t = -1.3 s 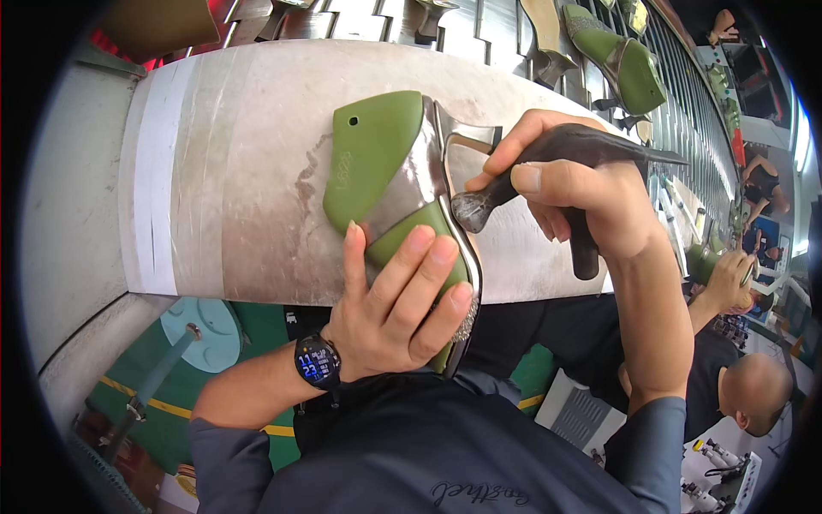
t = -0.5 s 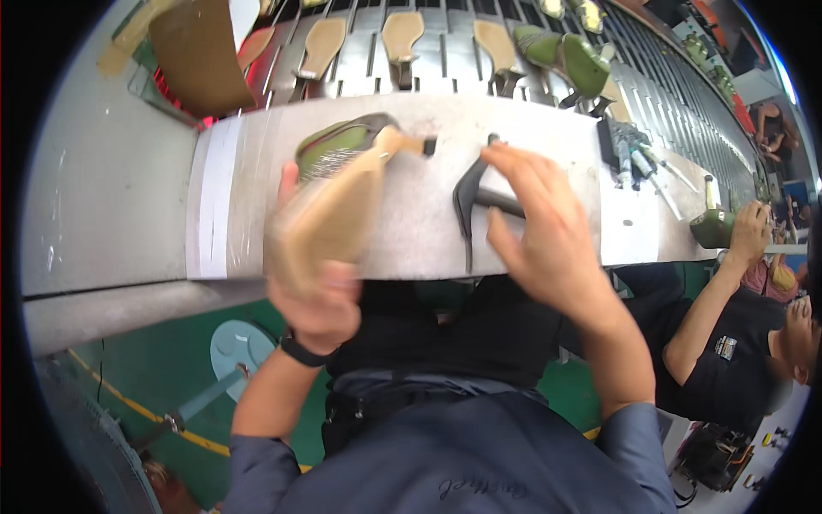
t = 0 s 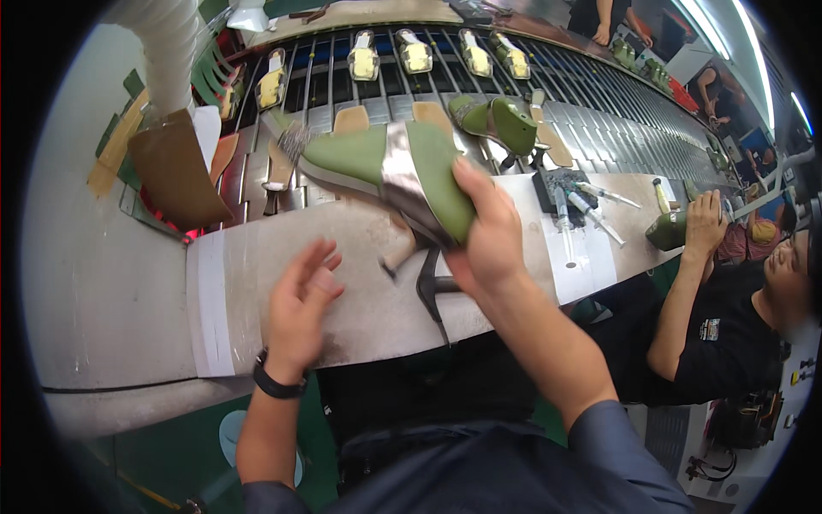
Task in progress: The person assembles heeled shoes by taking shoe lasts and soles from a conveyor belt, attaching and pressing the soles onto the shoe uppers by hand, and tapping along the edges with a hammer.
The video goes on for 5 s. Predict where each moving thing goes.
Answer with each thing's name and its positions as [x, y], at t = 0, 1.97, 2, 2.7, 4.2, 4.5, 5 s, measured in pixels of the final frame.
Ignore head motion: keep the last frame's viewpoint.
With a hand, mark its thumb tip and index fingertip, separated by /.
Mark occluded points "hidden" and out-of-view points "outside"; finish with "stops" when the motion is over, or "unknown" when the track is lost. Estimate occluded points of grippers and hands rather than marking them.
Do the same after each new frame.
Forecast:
silver heeled shoe on green last: [385, 173] [393, 137] stops
green last with silver upper: [514, 58] [345, 301] [334, 310] [278, 309] [328, 254] [362, 260] [368, 240]
tan sole with silver heel: [552, 141] [427, 359] [403, 349] [395, 203] [458, 327] [425, 340] [361, 341]
left hand: [328, 267]/[323, 238] [330, 305]/[299, 282] [321, 314]/[289, 288] [252, 335]/[264, 290] [256, 306]/[283, 205] [305, 298]/[281, 193] [287, 413]/[311, 239]
right hand: [458, 160]/[425, 147] [350, 271]/[346, 295] [339, 301]/[337, 331] [411, 226]/[395, 207] [446, 351]/[434, 346] [400, 397]/[370, 379] [351, 394]/[341, 384]

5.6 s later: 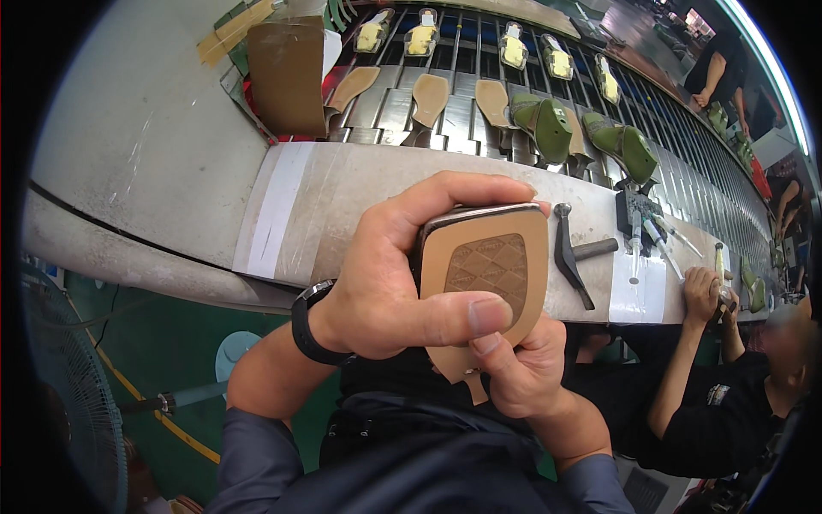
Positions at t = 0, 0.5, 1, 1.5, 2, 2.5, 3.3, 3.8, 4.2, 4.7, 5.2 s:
green last with silver upper: [465, 218] [460, 227] [456, 289] [454, 250] [438, 242] [340, 267] [393, 272] [369, 240] [396, 201] [419, 248] [446, 284]
tan sole with silver heel: [480, 289] [477, 307] [517, 276] [518, 250] [504, 244] [395, 326] [345, 320] [412, 221] [356, 213] [380, 225] [470, 269]
left hand: [501, 312]/[513, 180] [498, 242]/[499, 177] [503, 173]/[541, 154] [489, 132]/[537, 125] [477, 196]/[511, 124] [359, 284]/[386, 217] [345, 243]/[331, 222] [412, 86]/[438, 79] [339, 94]/[376, 74] [400, 78]/[439, 68] [343, 198]/[392, 193]
right hand: [471, 328]/[451, 327] [464, 333]/[446, 338] [524, 292]/[486, 288] [531, 245]/[488, 243] [513, 247]/[478, 257] [403, 345]/[422, 346] [366, 327]/[393, 334] [423, 236]/[414, 262] [378, 241]/[385, 270] [426, 215]/[447, 216] [547, 303]/[526, 279]

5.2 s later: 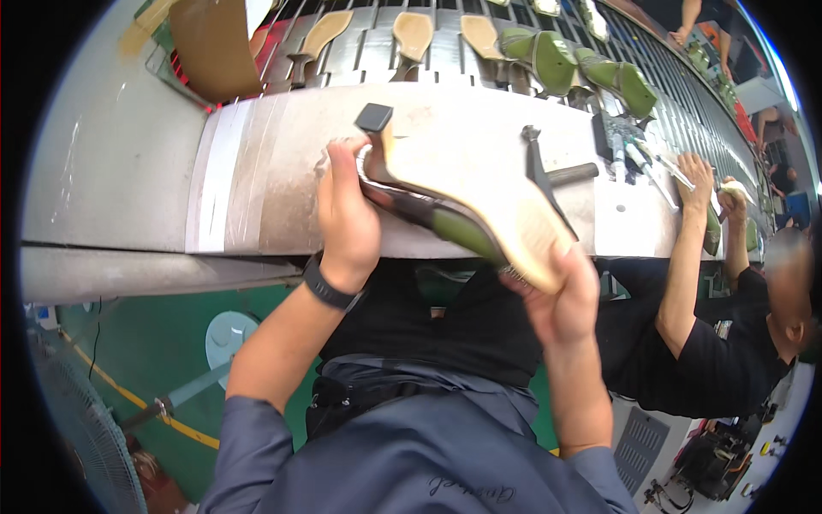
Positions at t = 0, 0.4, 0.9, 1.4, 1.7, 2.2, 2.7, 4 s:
green last with silver upper: [450, 225] [410, 224] [399, 223] [402, 211] [422, 202] [426, 203] [424, 205] [427, 198]
tan sole with silver heel: [475, 206] [449, 235] [431, 233] [440, 209] [463, 204] [469, 205] [471, 206] [467, 214]
left hand: [323, 144]/[375, 132] [410, 87]/[451, 122] [378, 91]/[450, 139] [448, 82]/[461, 115] [462, 71]/[469, 102] [479, 80]/[485, 104] [475, 151]/[475, 102] [472, 114]/[475, 92]
right hand: [560, 238]/[532, 213] [458, 190]/[446, 117] [448, 207]/[436, 157] [451, 149]/[449, 122] [463, 123]/[494, 122] [460, 141]/[489, 130] [485, 142]/[457, 150] [441, 154]/[467, 137]

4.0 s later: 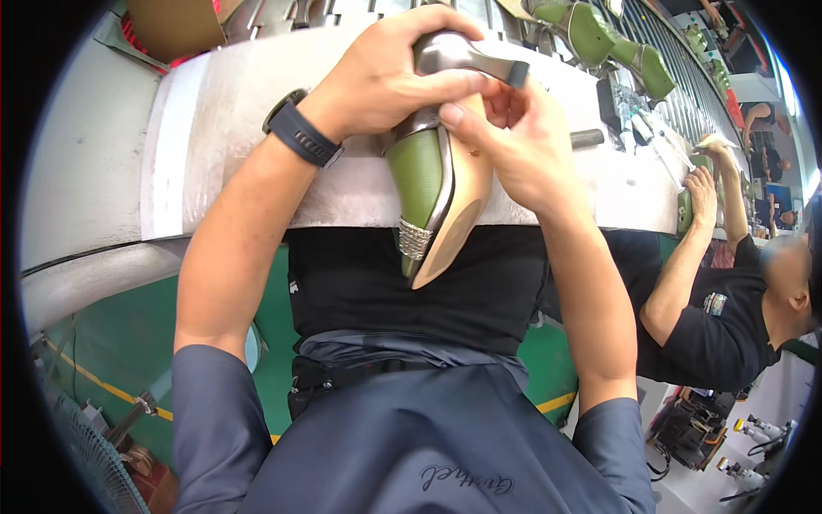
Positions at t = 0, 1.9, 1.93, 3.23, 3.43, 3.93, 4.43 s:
black cobbler's hammer: [584, 137] [584, 137] [584, 137] [607, 142] [590, 127] [568, 70] [581, 132]
green last with silver upper: [421, 161] [412, 138] [415, 134] [451, 130] [451, 131] [465, 137] [465, 136]
tan sole with silver heel: [469, 180] [443, 171] [445, 169] [477, 147] [473, 145] [477, 154] [477, 154]
left hand: [483, 64]/[484, 41] [433, 219]/[413, 147] [436, 223]/[413, 143] [454, 162]/[490, 65] [445, 164]/[492, 70] [445, 170]/[494, 71] [443, 173]/[494, 75]
right hand: [443, 109]/[469, 92] [436, 194]/[431, 112] [439, 187]/[432, 105] [581, 138]/[549, 113] [547, 127]/[527, 109] [536, 54]/[528, 52] [544, 151]/[535, 119]

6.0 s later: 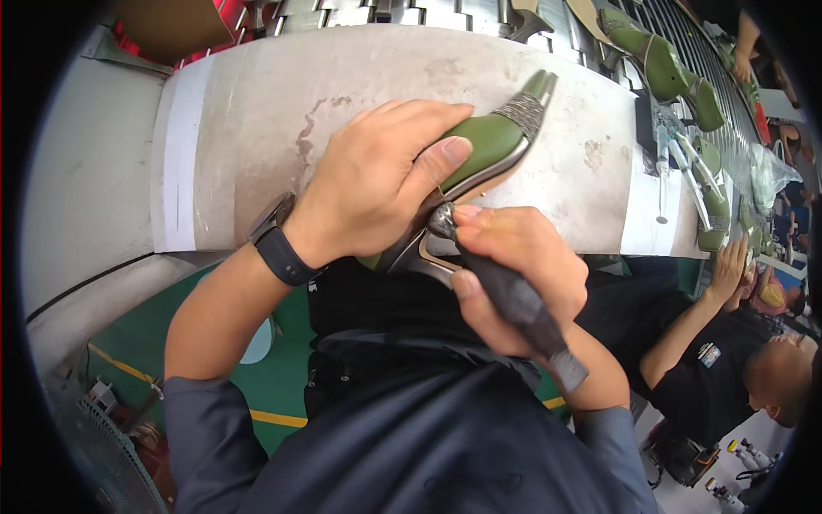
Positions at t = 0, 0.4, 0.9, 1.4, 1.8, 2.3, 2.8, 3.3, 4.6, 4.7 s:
black cobbler's hammer: [511, 296] [638, 291] [666, 210] [596, 82] [672, 182] [790, 327] [542, 277] [557, 255] [581, 241] [565, 246]
green last with silver upper: [462, 161] [465, 182] [487, 167] [500, 159] [586, 112] [556, 224] [401, 165] [398, 168] [424, 164] [420, 155]
tan sole with silver heel: [478, 193] [487, 208] [503, 190] [517, 175] [624, 121] [624, 276] [458, 186] [455, 178] [476, 176] [479, 193]
left hand: [458, 151]/[465, 114] [458, 241]/[461, 110] [505, 201]/[482, 81] [508, 171]/[503, 71] [615, 187]/[679, 14] [607, 240]/[709, 163] [470, 263]/[434, 216] [465, 263]/[447, 223] [440, 224]/[467, 154] [442, 211]/[472, 164]
right hand: [463, 263]/[468, 229] [616, 288]/[629, 243] [642, 195]/[653, 151] [566, 59]/[557, 55] [642, 148]/[631, 122] [770, 348]/[771, 236] [500, 265]/[495, 243] [526, 254]/[512, 224] [550, 248]/[534, 217] [539, 247]/[523, 221]

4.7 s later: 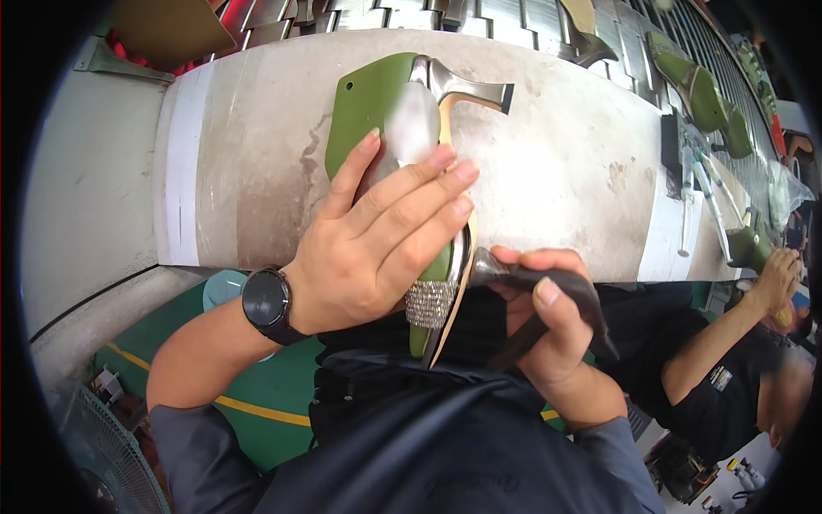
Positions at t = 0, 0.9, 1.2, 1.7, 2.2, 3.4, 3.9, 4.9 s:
black cobbler's hammer: [568, 285] [588, 291] [597, 283] [629, 241] [600, 183] [736, 307] [620, 293] [579, 200]
green last with silver upper: [405, 180] [416, 183] [413, 185] [430, 192] [430, 177] [434, 179] [453, 181] [692, 30]
tan sole with silver heel: [470, 225] [472, 168] [463, 158] [480, 196] [479, 188] [498, 220] [510, 215] [681, 45]
left hand: [430, 242]/[461, 194] [453, 249]/[463, 229] [442, 236]/[462, 210] [429, 243]/[438, 164] [420, 220]/[427, 168] [473, 221]/[510, 194] [497, 201]/[522, 188] [453, 249]/[458, 214]
right hand: [537, 285]/[523, 254] [557, 306]/[551, 247] [525, 315]/[523, 259] [587, 236]/[572, 204] [530, 198]/[517, 179] [760, 340]/[746, 257] [581, 298]/[568, 266] [693, 20]/[689, 27]

